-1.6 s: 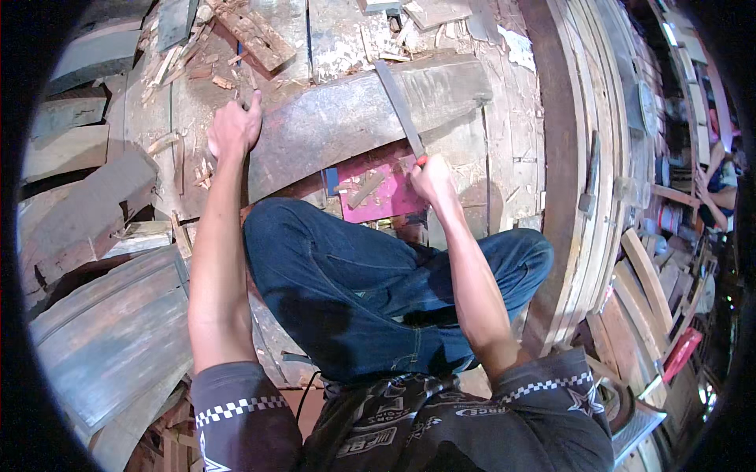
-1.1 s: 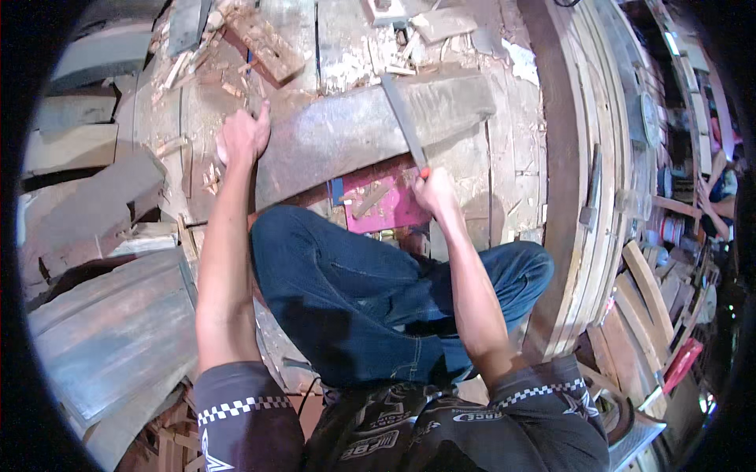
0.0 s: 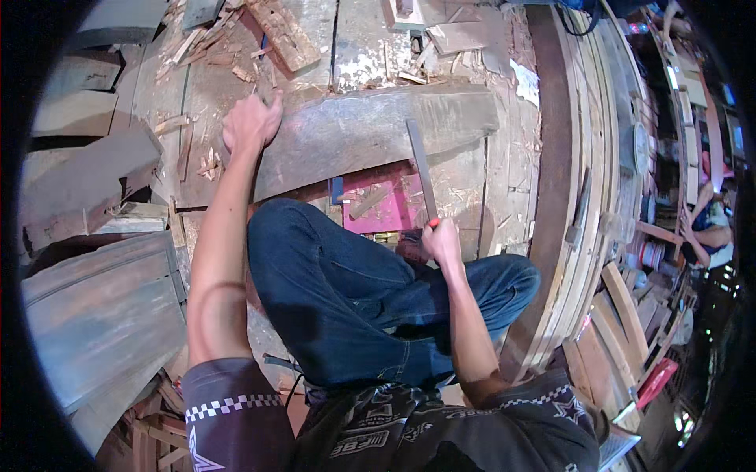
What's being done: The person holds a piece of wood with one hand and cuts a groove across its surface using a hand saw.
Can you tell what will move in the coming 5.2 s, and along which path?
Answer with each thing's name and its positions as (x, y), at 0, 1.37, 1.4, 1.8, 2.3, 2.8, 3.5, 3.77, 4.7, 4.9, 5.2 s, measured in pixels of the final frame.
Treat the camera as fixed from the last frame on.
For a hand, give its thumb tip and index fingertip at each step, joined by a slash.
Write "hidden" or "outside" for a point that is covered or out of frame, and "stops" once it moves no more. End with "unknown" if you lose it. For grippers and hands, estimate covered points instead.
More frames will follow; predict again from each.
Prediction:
hand saw with red-orange handle: (424, 181) (414, 160) (415, 169) (409, 132) (414, 139) (408, 136) (425, 170) (423, 134) (429, 147) (427, 143) (435, 160)
right hand: (425, 223)/(428, 229) (419, 201)/(421, 204) (417, 210)/(421, 212) (414, 177)/(416, 182) (421, 192)/(421, 194) (413, 183)/(417, 187) (424, 213)/(428, 218) (428, 187)/(432, 191) (431, 191)/(434, 192) (430, 188)/(437, 192) (436, 205)/(437, 207)

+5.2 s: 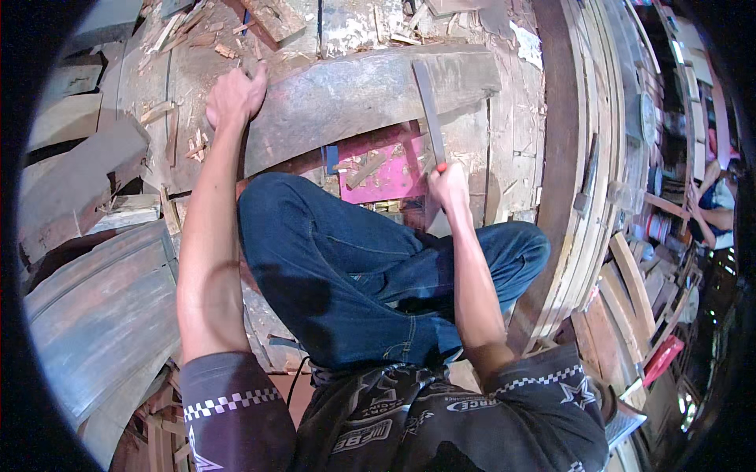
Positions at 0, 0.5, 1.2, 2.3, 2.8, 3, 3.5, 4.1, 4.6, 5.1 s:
hand saw with red-orange handle: (432, 123) (432, 130) (426, 89) (432, 103) (414, 94) (413, 138) (413, 137) (411, 136) (403, 111) (409, 123)
right hand: (436, 170)/(438, 172) (435, 177)/(439, 181) (434, 136)/(439, 143) (436, 151)/(437, 152) (418, 139)/(423, 144) (416, 185)/(419, 189) (415, 186)/(417, 186) (413, 184)/(416, 187) (402, 160)/(410, 162) (410, 171)/(418, 170)

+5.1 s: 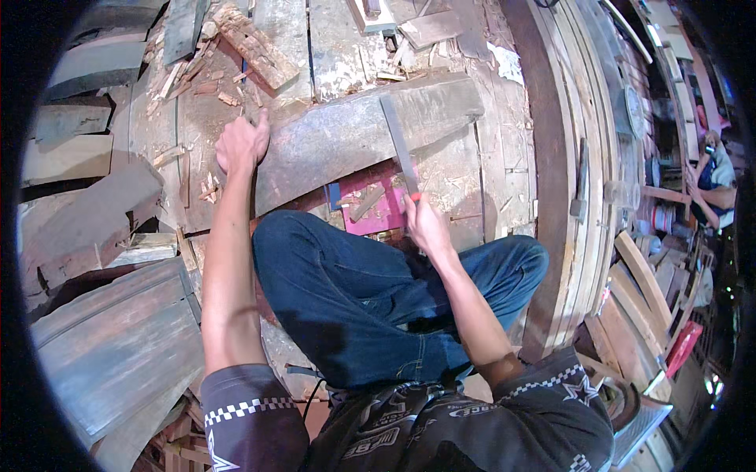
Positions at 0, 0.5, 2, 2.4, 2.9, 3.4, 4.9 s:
hand saw with red-orange handle: (403, 155) (406, 162) (405, 152) (411, 167) (410, 163) (415, 175) (429, 147)
right hand: (407, 200)/(416, 198) (408, 205)/(417, 204) (408, 195)/(413, 198) (412, 210)/(420, 211) (413, 206)/(420, 211) (416, 217)/(423, 219) (422, 186)/(427, 192)

